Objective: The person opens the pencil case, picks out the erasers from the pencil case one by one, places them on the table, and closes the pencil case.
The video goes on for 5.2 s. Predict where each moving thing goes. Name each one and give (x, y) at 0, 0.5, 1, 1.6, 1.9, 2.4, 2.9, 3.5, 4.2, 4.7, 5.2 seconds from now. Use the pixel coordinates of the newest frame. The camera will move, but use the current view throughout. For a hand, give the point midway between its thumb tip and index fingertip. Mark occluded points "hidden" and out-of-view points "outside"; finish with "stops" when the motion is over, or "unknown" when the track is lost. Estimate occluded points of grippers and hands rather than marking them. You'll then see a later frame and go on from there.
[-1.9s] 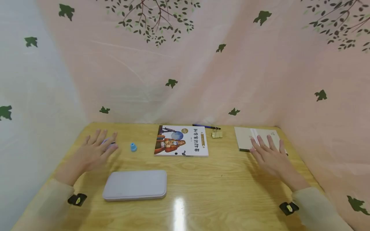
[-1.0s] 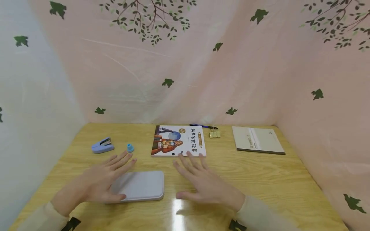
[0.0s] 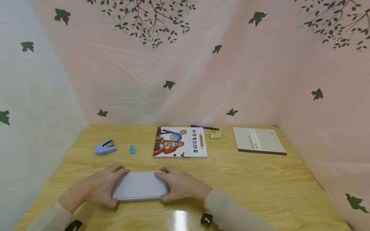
pale lavender pencil case: (139, 186) (141, 186) (139, 186) (138, 184) (139, 179) (139, 177) (139, 176) stops
left hand: (126, 186) (126, 186) (126, 186) (119, 178) (117, 177) (117, 173) (117, 173) (118, 172) stops
right hand: (157, 186) (158, 186) (157, 184) (159, 165) (163, 157) (165, 156) (167, 157) (162, 172) (160, 175) stops

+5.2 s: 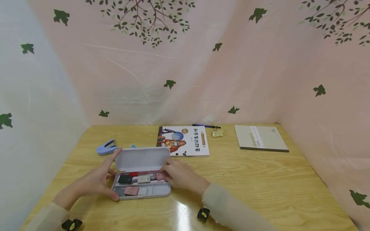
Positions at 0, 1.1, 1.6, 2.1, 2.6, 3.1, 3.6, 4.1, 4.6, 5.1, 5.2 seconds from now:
pink eraser: (161, 176) (194, 165) (194, 168) stops
light grey eraser: (144, 179) (144, 179) (144, 179) (144, 179) (144, 179) (144, 179) (144, 180) (144, 180) (143, 180) (168, 172) (177, 171)
right hand: (162, 175) (194, 166) (193, 169) (192, 169) (163, 171) (147, 179) (146, 180) (146, 179) (146, 179) (172, 171) (183, 169)

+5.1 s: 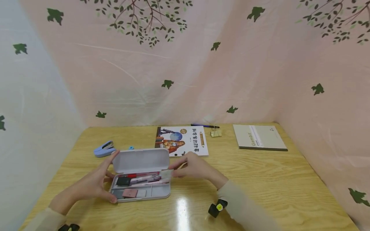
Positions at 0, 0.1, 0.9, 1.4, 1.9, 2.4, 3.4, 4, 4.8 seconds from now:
light grey eraser: (166, 174) (176, 172) (210, 168) stops
right hand: (171, 172) (182, 170) (214, 165) (215, 162) (175, 167) (134, 177) (128, 181) stops

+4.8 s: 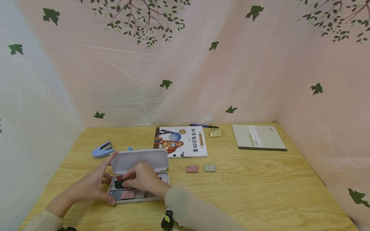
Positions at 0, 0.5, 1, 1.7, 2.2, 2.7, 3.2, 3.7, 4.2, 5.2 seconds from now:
black eraser: (120, 184) (135, 184) (194, 166) (224, 166) stops
right hand: (123, 182) (142, 180) (198, 165) (228, 162) (228, 161) (207, 160) (166, 170) (137, 191) (132, 194) (125, 195)

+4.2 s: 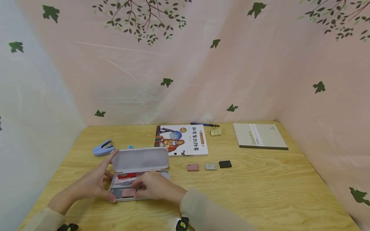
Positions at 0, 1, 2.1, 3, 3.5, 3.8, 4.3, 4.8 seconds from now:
pink eraser: (129, 192) (127, 193) (176, 189) (195, 179) stops
right hand: (132, 192) (126, 193) (180, 185) (198, 176) (195, 174) (181, 176) (145, 189) (143, 191)

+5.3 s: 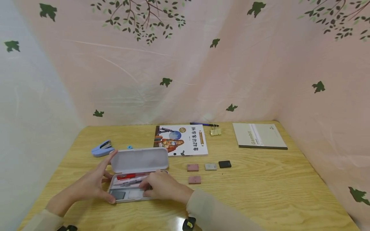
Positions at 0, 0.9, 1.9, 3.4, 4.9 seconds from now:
white eraser: (136, 194) (135, 194) (166, 185) (212, 181) (211, 181)
right hand: (142, 192) (140, 194) (172, 180) (216, 176) (129, 191)

